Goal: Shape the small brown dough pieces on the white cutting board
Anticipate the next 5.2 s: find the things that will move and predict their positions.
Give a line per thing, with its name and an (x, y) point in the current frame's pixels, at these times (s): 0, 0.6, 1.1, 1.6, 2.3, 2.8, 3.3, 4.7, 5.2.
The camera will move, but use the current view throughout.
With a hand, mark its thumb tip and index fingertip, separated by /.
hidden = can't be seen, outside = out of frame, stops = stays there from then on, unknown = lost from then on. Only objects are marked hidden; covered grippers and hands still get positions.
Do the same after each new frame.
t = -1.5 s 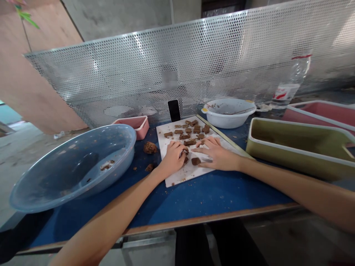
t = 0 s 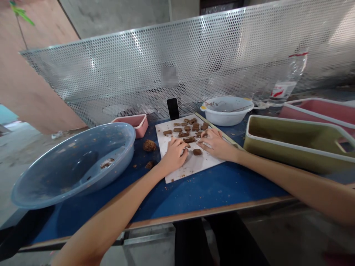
left hand: (187, 149)/(190, 150) (198, 156)/(196, 153) (198, 156)/(196, 154) (199, 155)/(195, 154) (199, 155)/(195, 154) (199, 156)/(195, 153) (183, 145)/(186, 144) stops
right hand: (198, 145)/(197, 146) (204, 159)/(199, 157) (203, 157)/(197, 155) (204, 159)/(200, 159) (204, 158)/(198, 158) (204, 156)/(196, 154) (204, 156)/(196, 153) (204, 159)/(199, 158) (205, 157)/(204, 158)

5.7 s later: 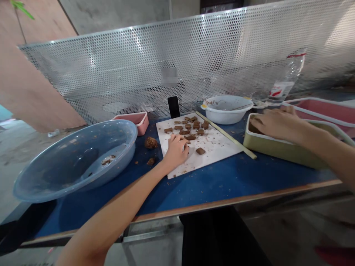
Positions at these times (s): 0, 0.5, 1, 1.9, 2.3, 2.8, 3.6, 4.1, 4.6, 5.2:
left hand: (186, 145)/(190, 145) (186, 145)/(190, 145) (186, 146)/(190, 146) (186, 146)/(190, 146) (187, 146)/(190, 146) (187, 146)/(190, 146) (187, 145)/(190, 146) (192, 149)/(193, 148) (199, 154)/(195, 153) (199, 154)/(196, 152)

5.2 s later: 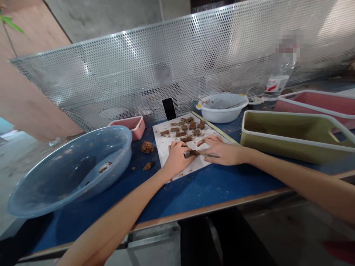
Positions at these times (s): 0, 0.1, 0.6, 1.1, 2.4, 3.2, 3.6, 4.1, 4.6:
left hand: (196, 156)/(194, 154) (196, 156)/(194, 154) (195, 155)/(193, 154) (195, 155)/(193, 154) (177, 144)/(180, 138) (177, 144)/(181, 140) stops

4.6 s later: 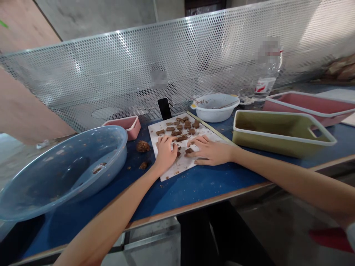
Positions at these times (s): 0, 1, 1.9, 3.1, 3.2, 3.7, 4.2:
small brown dough lump: (179, 154) (179, 154) (179, 154) (178, 145) stops
left hand: (173, 144)/(177, 140) (174, 144)/(178, 141) (173, 143)/(177, 141) (180, 147)/(182, 140) (179, 144)/(180, 137) (180, 142)/(179, 136) (182, 144)/(179, 135)
right hand: (194, 162)/(185, 156) (196, 154)/(189, 152) (191, 152)/(189, 148) (192, 148)/(187, 140) (187, 152)/(181, 141) (180, 148)/(179, 145) (181, 147)/(180, 145)

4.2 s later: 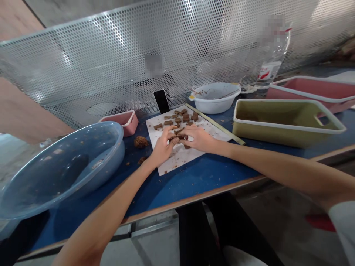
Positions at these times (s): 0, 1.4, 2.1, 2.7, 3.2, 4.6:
small brown dough lump: (175, 140) (169, 137) (162, 135) (159, 134) (167, 140) (167, 139)
left hand: (180, 138)/(177, 129) (170, 130)/(168, 126) (163, 129)/(160, 127) (166, 130)/(163, 128) (172, 139)/(173, 133) (182, 135)/(180, 139)
right hand: (179, 141)/(177, 139) (188, 117)/(189, 121) (183, 129)/(187, 133) (183, 129)/(192, 137) (184, 136)/(184, 132) (182, 136)/(178, 133)

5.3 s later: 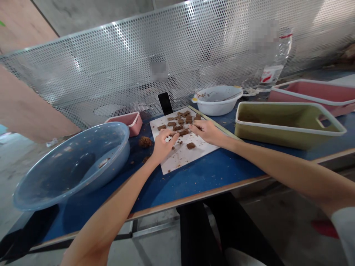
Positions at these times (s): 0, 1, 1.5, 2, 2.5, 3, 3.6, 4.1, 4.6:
left hand: (179, 133)/(176, 140) (184, 146)/(183, 147) (185, 146)/(183, 147) (185, 147)/(183, 147) (185, 146)/(183, 147) (185, 146)/(183, 147) (185, 146)/(183, 147) (180, 144)/(182, 141) (181, 143)/(182, 141)
right hand: (188, 125)/(197, 134) (226, 107)/(223, 104) unknown

